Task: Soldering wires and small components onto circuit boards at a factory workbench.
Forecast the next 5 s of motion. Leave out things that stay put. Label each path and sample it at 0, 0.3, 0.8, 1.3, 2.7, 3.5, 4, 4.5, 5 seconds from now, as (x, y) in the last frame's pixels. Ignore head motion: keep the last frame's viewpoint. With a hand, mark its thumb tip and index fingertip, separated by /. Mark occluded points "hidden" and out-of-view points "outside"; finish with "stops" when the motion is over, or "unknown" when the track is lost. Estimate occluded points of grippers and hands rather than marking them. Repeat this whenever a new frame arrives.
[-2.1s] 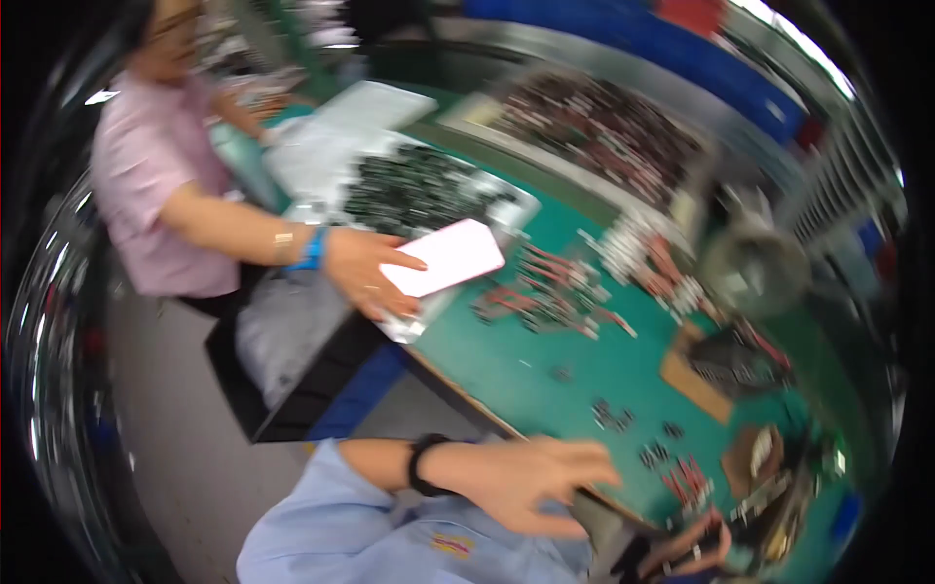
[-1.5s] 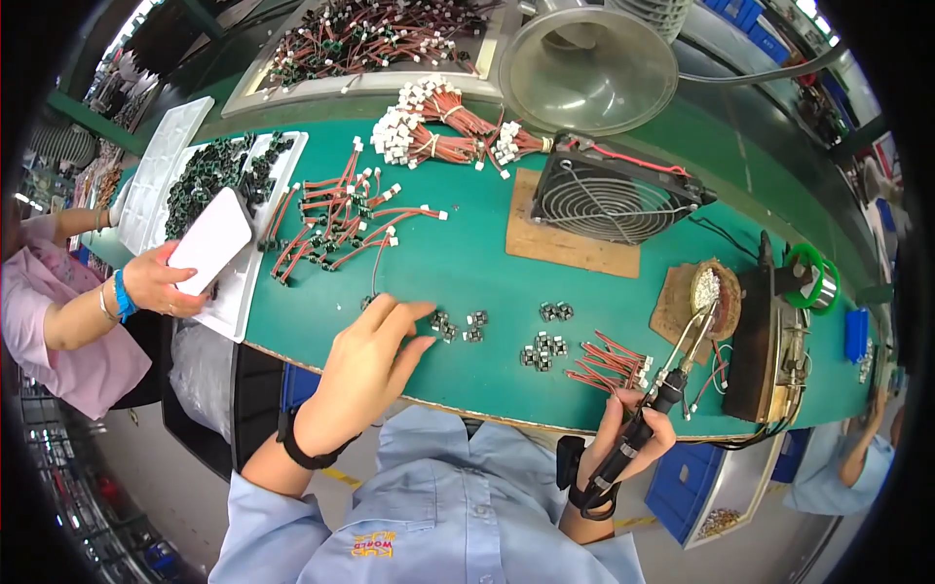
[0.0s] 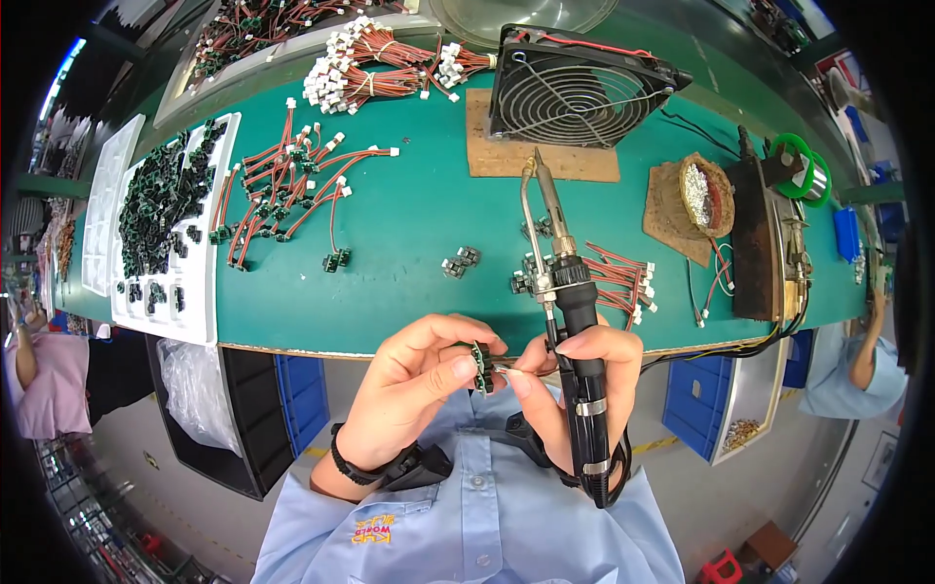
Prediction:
black soldering iron with solder feed tube: (576, 299) (560, 305) (552, 308) (548, 310) (561, 304) (563, 301) (621, 323) (541, 406) (539, 404)
small green circuit board: (481, 368) (479, 366) (480, 370) (479, 375) (478, 388) (481, 388) (462, 346) (441, 307) (441, 310)
red-black wire with white connector: (523, 366) (517, 373) (513, 374) (512, 378) (517, 377) (523, 377) (510, 313) (479, 275) (479, 280)
left hand: (467, 361)/(488, 330) (465, 363)/(486, 331) (456, 362)/(484, 337) (456, 367)/(484, 346) (460, 381)/(471, 364) (461, 381)/(472, 363) (459, 345)/(452, 329) (438, 309)/(429, 296) (441, 313)/(426, 304)
right hand: (505, 380)/(560, 346) (498, 376)/(546, 338) (490, 380)/(542, 339) (488, 382)/(540, 341) (499, 384)/(549, 335) (501, 382)/(551, 330) (540, 389)/(599, 335) (529, 441)/(542, 412) (526, 441)/(538, 407)

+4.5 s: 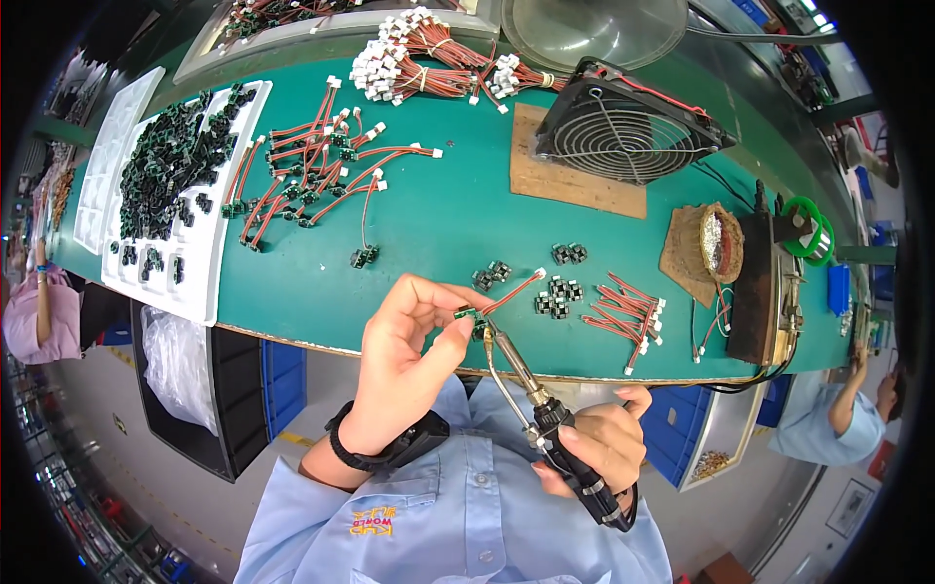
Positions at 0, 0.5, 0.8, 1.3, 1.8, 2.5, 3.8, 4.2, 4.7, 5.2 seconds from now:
black soldering iron with solder feed tube: (552, 423) (550, 422) (551, 420) (553, 422) (556, 424) (678, 359) hidden (650, 313) (641, 367) (653, 376)
small green circuit board: (473, 321) (472, 324) (472, 322) (475, 324) (479, 326) (449, 322) hidden hidden hidden (520, 405)
red-black wire with white connector: (513, 293) (512, 298) (512, 296) (516, 297) (524, 296) (497, 293) hidden hidden hidden (546, 407)
left hand: (468, 322)/(461, 308) (470, 326)/(457, 315) (470, 326)/(456, 316) (471, 329)/(463, 319) (477, 329)/(467, 318) (445, 320)/(437, 313) (540, 337)/(548, 318) (566, 421)/(554, 403) (559, 430)/(553, 413) (526, 426)/(533, 399)
right hand: (534, 455)/(556, 430) (531, 455)/(553, 425) (533, 453)/(555, 423) (535, 455)/(559, 424) (537, 460)/(562, 429) (642, 352)/(666, 351) (628, 363)/(666, 357) (593, 386)/(626, 371) (591, 405)/(623, 395) (582, 418)/(636, 408)

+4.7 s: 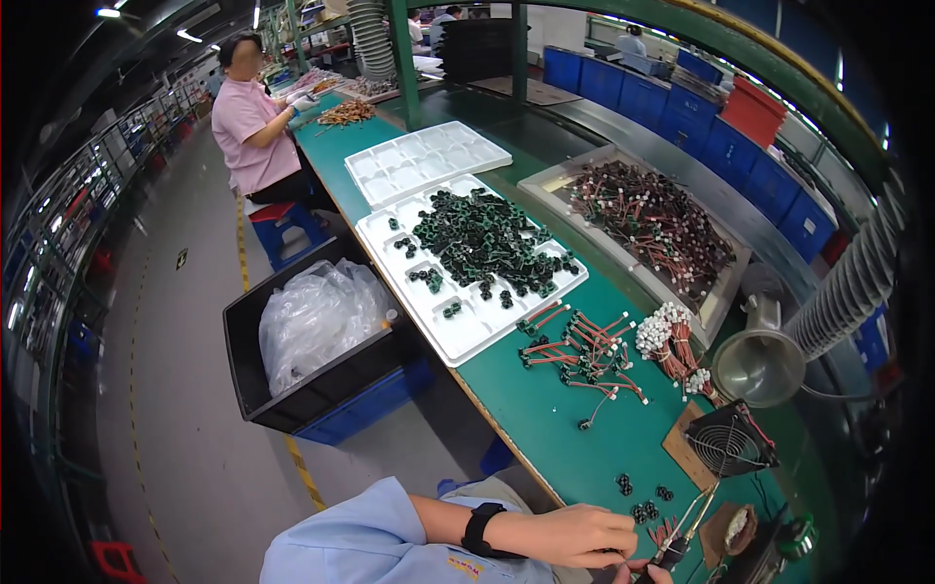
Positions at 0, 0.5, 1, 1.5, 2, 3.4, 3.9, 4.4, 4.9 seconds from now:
small green circuit board: hidden (608, 536) (609, 541) (599, 547) (600, 542) (599, 556) (601, 560) (603, 543) (598, 543)
red-black wire with white connector: hidden (630, 548) (619, 556) (618, 549) (610, 547) (609, 536) (608, 540) (619, 548) (618, 554)
left hand: (617, 560)/(617, 552) (601, 550)/(617, 537) (608, 552)/(615, 544) (607, 538)/(609, 536) (604, 544)/(608, 539) (607, 544)/(611, 544) (609, 551)/(616, 547) (612, 533)/(613, 529) (610, 534)/(611, 529)
right hand: (625, 569)/(651, 566) (625, 565)/(659, 569) (610, 566)/(650, 562) (614, 562)/(651, 558) (607, 563)/(649, 557) (610, 570)/(656, 561) (609, 569)/(653, 560) (617, 576)/(659, 567) (612, 578)/(657, 570)

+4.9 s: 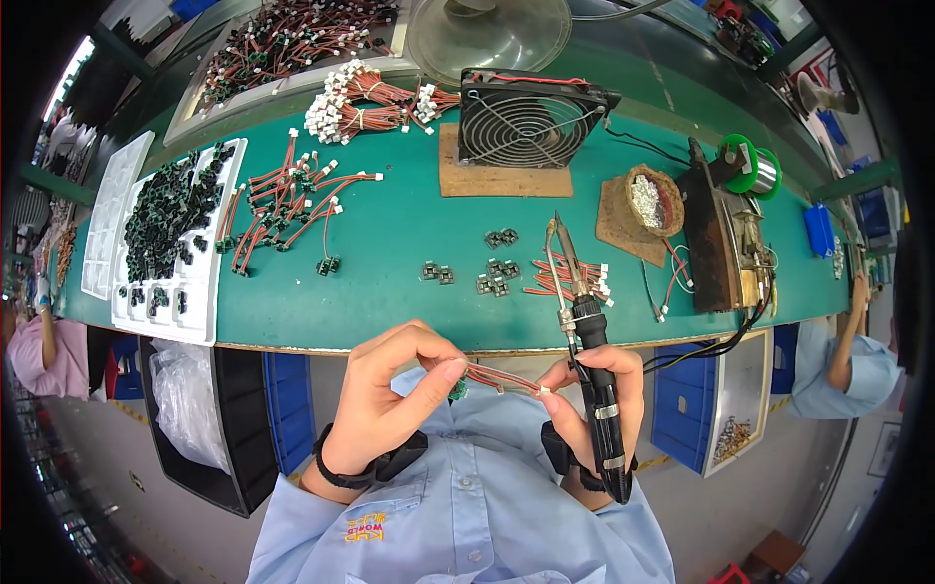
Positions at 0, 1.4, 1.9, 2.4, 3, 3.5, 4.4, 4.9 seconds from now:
black soldering iron with solder feed tube: (592, 336) (568, 325) (569, 326) (556, 327) (568, 330) (554, 331) (564, 326) (553, 328)
small green circuit board: (457, 388) (480, 373) (473, 388) (473, 394) (468, 397) (451, 387) (473, 378) (464, 370)
red-black wire with white connector: (485, 383) (501, 381) (501, 385) (493, 388) (497, 392) (489, 391) (503, 367) (498, 368)
red-black wire with white connector: (503, 375) (495, 372) (498, 369) (496, 375) (495, 378) (496, 386) (512, 381) (523, 396)
left hand: (461, 367)/(458, 360) (487, 389)/(479, 363) (472, 370)/(469, 365) (475, 371)/(471, 370) (473, 378)/(469, 374) (469, 385)/(469, 380) (471, 391)/(471, 360) (452, 362)/(463, 335)
right hand: (535, 399)/(581, 351) (516, 382)/(558, 338) (522, 386)/(560, 338) (505, 390)/(543, 347) (510, 394)/(551, 355) (505, 393)/(541, 352) (513, 388)/(555, 349) (503, 399)/(544, 358)

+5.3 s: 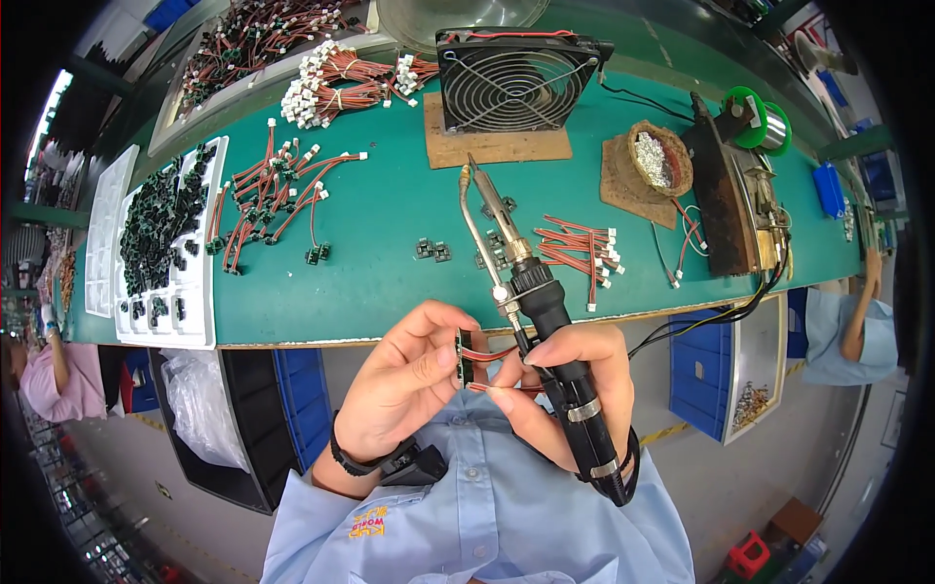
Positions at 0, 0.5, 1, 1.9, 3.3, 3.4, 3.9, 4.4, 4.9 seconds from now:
black soldering iron with solder feed tube: (545, 307) (536, 310) (540, 312) (530, 313) (529, 311) (530, 311) (530, 309) (530, 311) (526, 315)
red-black wire with white connector: (494, 355) (483, 354) (484, 356) (479, 362) (481, 359) (481, 359) (481, 357) (481, 361) (478, 367)
right hand: (496, 392)/(541, 347) (488, 393)/(530, 351) (491, 397)/(538, 353) (487, 399)/(528, 346) (492, 389)/(527, 335) (493, 390)/(529, 335) (491, 390)/(527, 333) (492, 393)/(531, 337) (491, 400)/(525, 342)

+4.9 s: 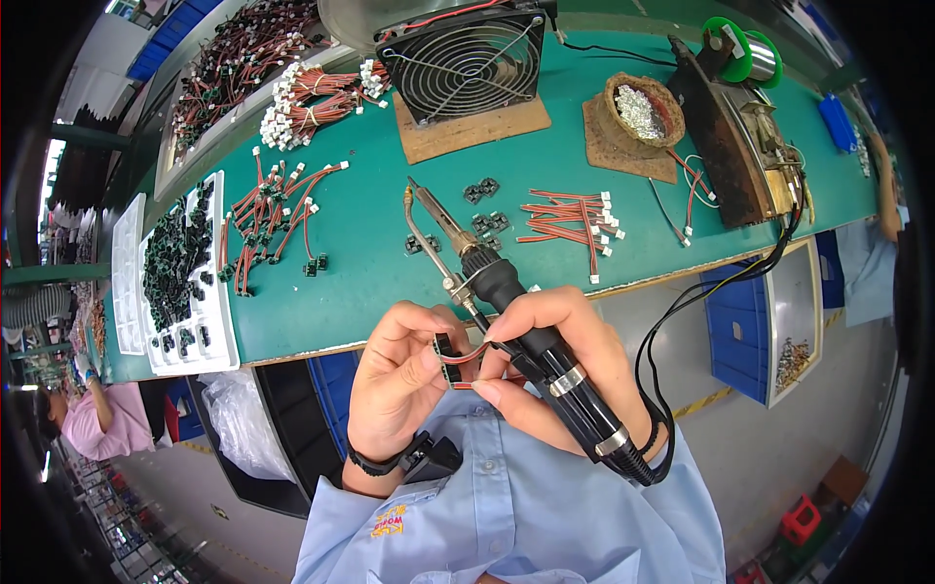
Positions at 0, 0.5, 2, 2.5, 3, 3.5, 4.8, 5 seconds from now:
black soldering iron with solder feed tube: (505, 298) (503, 300) (526, 305) (564, 284) (670, 249) (583, 358) (567, 380) (568, 383)
small green circuit board: (447, 359) (451, 364) (464, 354) (466, 342) (417, 301) (430, 290) (440, 295) (438, 294)
red-black wire with white connector: (467, 356) (470, 363) hidden (491, 301) (432, 267) (434, 256) stops
red-black wire with white connector: (498, 381) (501, 387) (500, 374) (511, 350) (486, 281) (487, 261) stops
left hand: (424, 355)/(436, 325) (428, 356)/(443, 332) (445, 357)/(452, 326) (452, 337)/(461, 325) (406, 302)/(411, 292) (422, 295)/(420, 291) (436, 304)/(426, 302) (435, 300)/(421, 303)
right hand: (483, 390)/(501, 326) (486, 391)/(502, 329) (501, 381)/(518, 320) (519, 351)/(544, 295) (633, 266)/(661, 232) (582, 414)/(609, 342) (559, 427)/(573, 379) (559, 427)/(573, 385)

